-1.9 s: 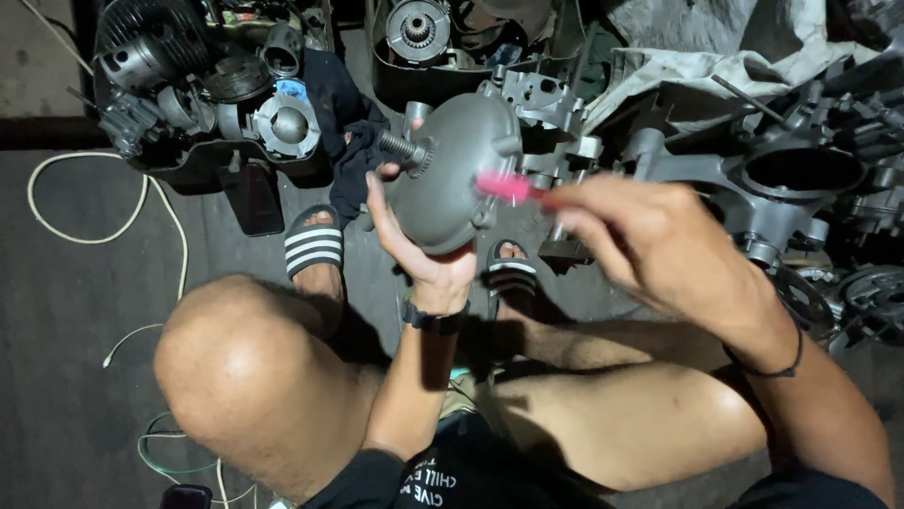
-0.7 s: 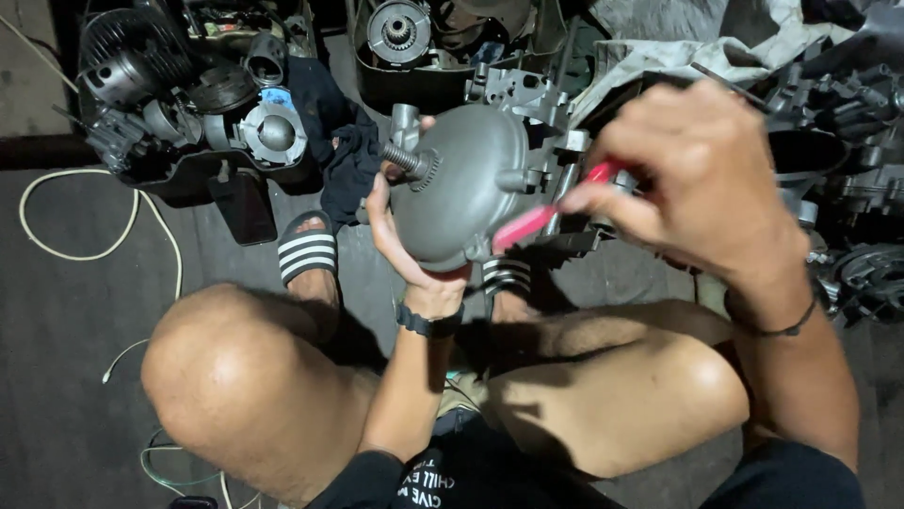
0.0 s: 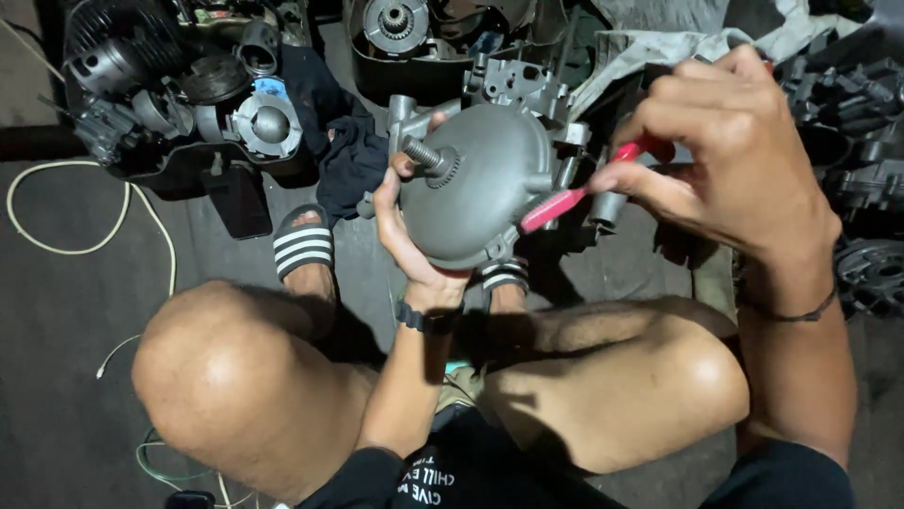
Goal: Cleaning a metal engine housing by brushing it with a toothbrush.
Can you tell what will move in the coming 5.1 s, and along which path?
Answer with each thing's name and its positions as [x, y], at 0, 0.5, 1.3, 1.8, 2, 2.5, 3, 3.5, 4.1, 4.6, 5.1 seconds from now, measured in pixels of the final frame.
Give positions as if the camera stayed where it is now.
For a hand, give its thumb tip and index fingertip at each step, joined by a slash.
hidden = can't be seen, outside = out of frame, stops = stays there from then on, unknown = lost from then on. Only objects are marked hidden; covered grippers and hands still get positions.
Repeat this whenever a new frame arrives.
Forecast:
pink and red toothbrush: [610, 170] [589, 203] [613, 152] [560, 201] [623, 137] [584, 199] [628, 153] [599, 195] [632, 144] [583, 194] [629, 143]
left hand: [395, 177]/[410, 184] [394, 189]/[414, 199] [390, 206]/[367, 119] [381, 200]/[429, 93] [370, 201]/[435, 85] [364, 214]/[446, 89] [366, 225]/[438, 92] [368, 238]/[423, 102] [362, 228]/[416, 98] [358, 223]/[414, 104] [364, 220]/[413, 98]
right hand: [583, 185]/[634, 155] [557, 234]/[596, 189] [584, 163]/[649, 139] [548, 184]/[591, 184] [639, 95]/[676, 117] [575, 134]/[630, 181] [632, 93]/[686, 135] [604, 140]/[643, 167] [636, 84]/[679, 125] [578, 134]/[615, 172] [639, 82]/[685, 123]

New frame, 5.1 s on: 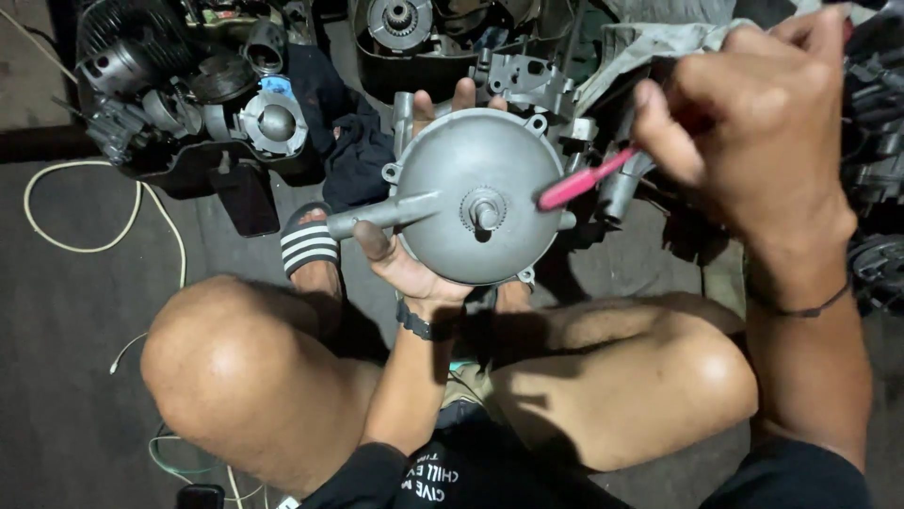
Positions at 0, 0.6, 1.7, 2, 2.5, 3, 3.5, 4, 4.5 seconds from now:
round gray metal engine housing: [477, 197] [476, 194] [468, 191] [468, 192] [471, 193] [472, 194] [478, 196] [488, 212] [469, 202]
pink and red toothbrush: [637, 146] [604, 178] [621, 153] [608, 170] [590, 186] [550, 214] [614, 147] [606, 192] [599, 148]
left hand: [372, 224]/[420, 103] [372, 227]/[415, 105] [348, 211]/[405, 105] [344, 212]/[405, 105] [361, 207]/[406, 111] [365, 200]/[411, 118] [375, 220]/[417, 113] [384, 241]/[438, 126] [351, 238]/[405, 117]
right hand: [647, 85]/[694, 125] [615, 113]/[649, 151] [626, 93]/[677, 133] [616, 107]/[660, 137] [589, 120]/[628, 162] [540, 148]/[581, 180] [616, 94]/[660, 121] [619, 131]/[652, 162] [602, 112]/[659, 132]

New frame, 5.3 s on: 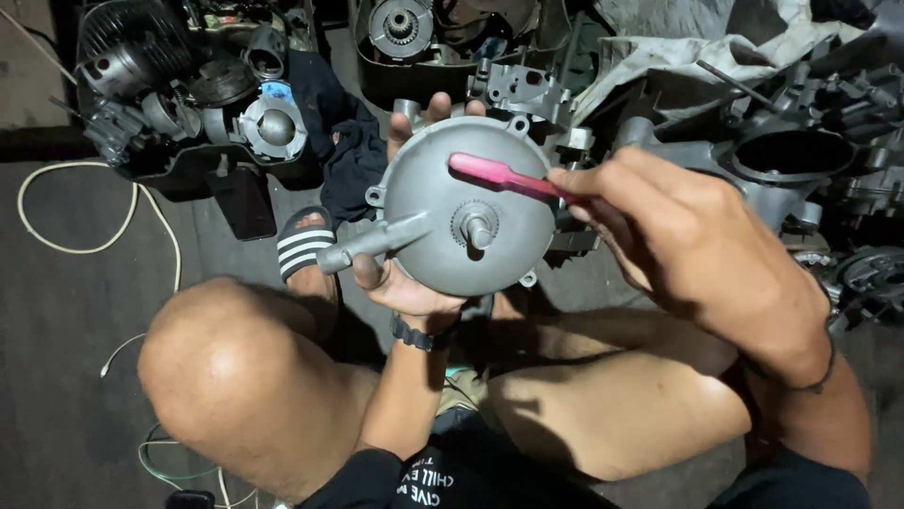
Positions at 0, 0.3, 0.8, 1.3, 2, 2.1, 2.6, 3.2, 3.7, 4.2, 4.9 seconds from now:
round gray metal engine housing: [470, 205] [471, 208] [477, 215] [489, 219] [497, 223] [498, 223] [499, 224] [493, 219] [489, 216] [485, 216] [467, 208]
pink and red toothbrush: [559, 191] [555, 198] [544, 217] [543, 224] [560, 212] [552, 225] [546, 232] [579, 175] [565, 190] [567, 183] [556, 215]
left hand: [372, 255]/[399, 118] [373, 257]/[403, 118] [378, 264]/[419, 123] [407, 285]/[437, 121] [432, 296]/[461, 128] [434, 297]/[462, 125] [418, 289]/[464, 130] [417, 287]/[459, 129] [405, 270]/[445, 123] [393, 259]/[435, 124] [352, 240]/[405, 120]
right hand: [591, 216]/[565, 182] [594, 224]/[558, 184] [588, 244]/[547, 202] [590, 260]/[543, 214] [624, 247]/[562, 193] [605, 242]/[558, 210] [584, 266]/[546, 224] [615, 199]/[588, 169] [628, 238]/[563, 178] [623, 222]/[567, 175] [591, 242]/[557, 208]

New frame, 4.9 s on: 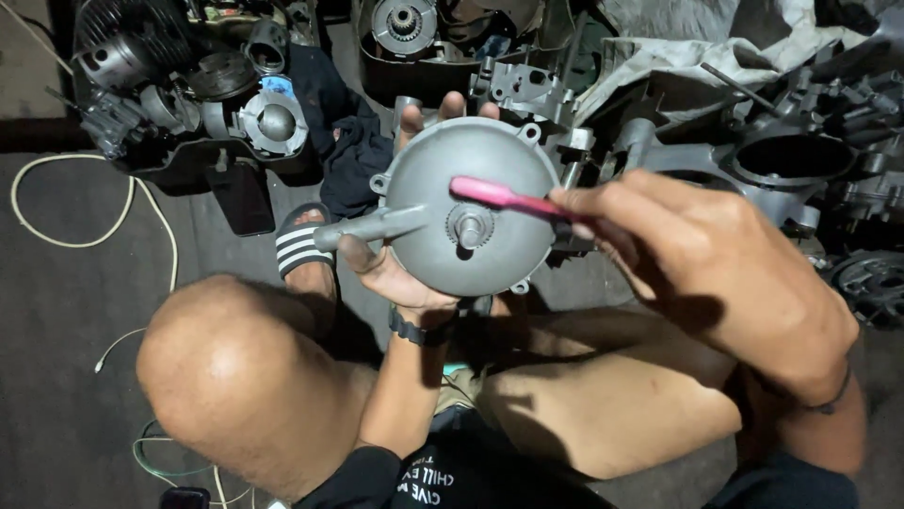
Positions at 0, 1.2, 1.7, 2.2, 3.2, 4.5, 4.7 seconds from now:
round gray metal engine housing: [472, 205] [462, 199] [460, 190] [464, 191] [471, 192] [466, 198] [466, 200]
pink and red toothbrush: [562, 213] [581, 222] [562, 214] [545, 255] [536, 251] [587, 221] [605, 187]
left hand: [356, 236]/[410, 115] [333, 227]/[400, 111] [343, 216]/[394, 105] [362, 225]/[399, 107] [391, 229]/[402, 108] [332, 210]/[410, 109] [333, 219]/[407, 106]
right hand: [597, 241]/[563, 207] [629, 243]/[592, 218] [616, 236]/[568, 204] [585, 271]/[554, 252] [565, 269]/[548, 250] [626, 240]/[611, 224] [637, 220]/[617, 202]

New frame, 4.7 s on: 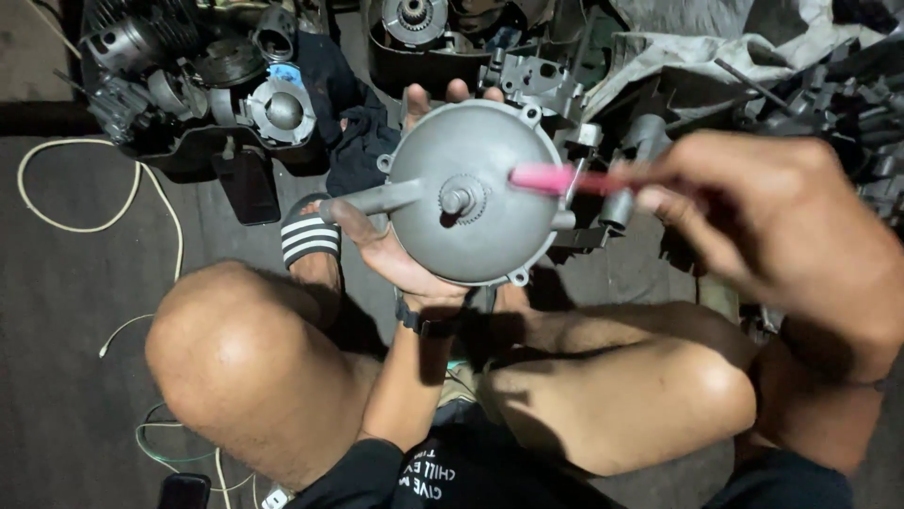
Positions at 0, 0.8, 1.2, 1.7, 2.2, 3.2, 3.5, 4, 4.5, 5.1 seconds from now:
round gray metal engine housing: [473, 192] [479, 199] [479, 200] [483, 205] [484, 199] [492, 205] [493, 200] [459, 192] [476, 197] [491, 208]
pink and red toothbrush: [614, 182] [616, 193] [638, 166] [604, 210] [644, 164] [643, 136] [602, 191] [623, 141] [593, 159] [586, 165]
left hand: [339, 209]/[416, 96] [349, 235]/[418, 100] [355, 229]/[418, 104] [351, 231]/[427, 105] [353, 228]/[428, 102] [373, 215]/[441, 112] [374, 215]/[441, 113] [346, 240]/[391, 114] [366, 261]/[408, 117] [390, 263]/[437, 122]
right hand: [646, 216]/[626, 197] [607, 212]/[636, 184] [631, 185]/[670, 138] [607, 173]/[649, 191] [655, 119]/[707, 143] [661, 82]/[696, 111] [608, 141]/[638, 155] [638, 145]/[636, 149] [612, 172]/[606, 155] [607, 186]/[598, 162]

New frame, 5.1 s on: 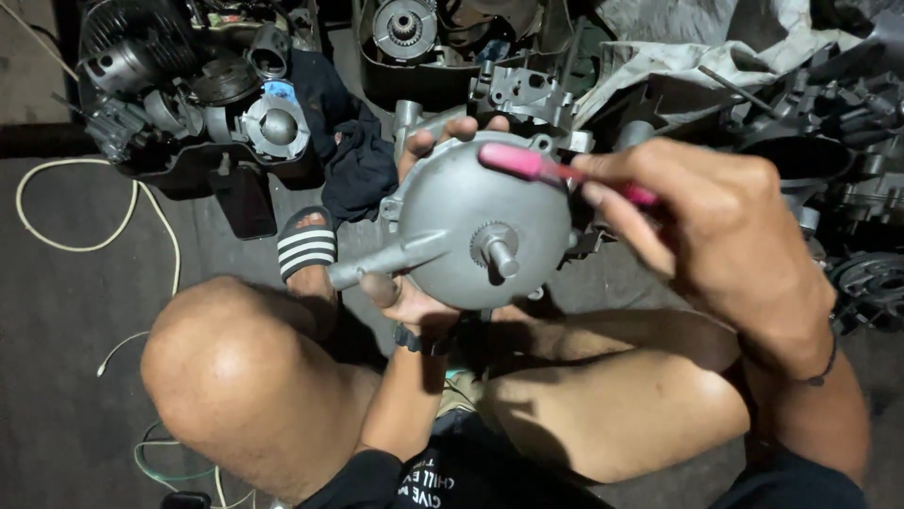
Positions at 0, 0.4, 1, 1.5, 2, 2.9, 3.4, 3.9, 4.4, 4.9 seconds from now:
round gray metal engine housing: [483, 219] [489, 223] [508, 228] [504, 234] [503, 236] [530, 345] [515, 360] [540, 349] [574, 320] [603, 276]
pink and red toothbrush: [576, 175] [563, 222] [592, 189] [595, 178] [589, 193] [637, 308] [610, 358] [683, 300] [682, 299] [743, 275]
left hand: [385, 276]/[428, 137] [392, 282]/[444, 138] [437, 299]/[477, 138] [419, 298]/[476, 152] [407, 290]/[461, 143] [388, 393]/[467, 226] [358, 425]/[443, 241] [393, 424]/[463, 195] [378, 427]/[497, 142] [441, 413]/[490, 70]
right hand: [597, 195]/[587, 172] [585, 235]/[586, 219] [619, 213]/[610, 185] [614, 205]/[611, 174] [613, 219]/[605, 187] [650, 332]/[644, 299] [629, 387]/[622, 354] [691, 327]/[695, 292] [682, 330]/[701, 298] [730, 292]/[777, 239]

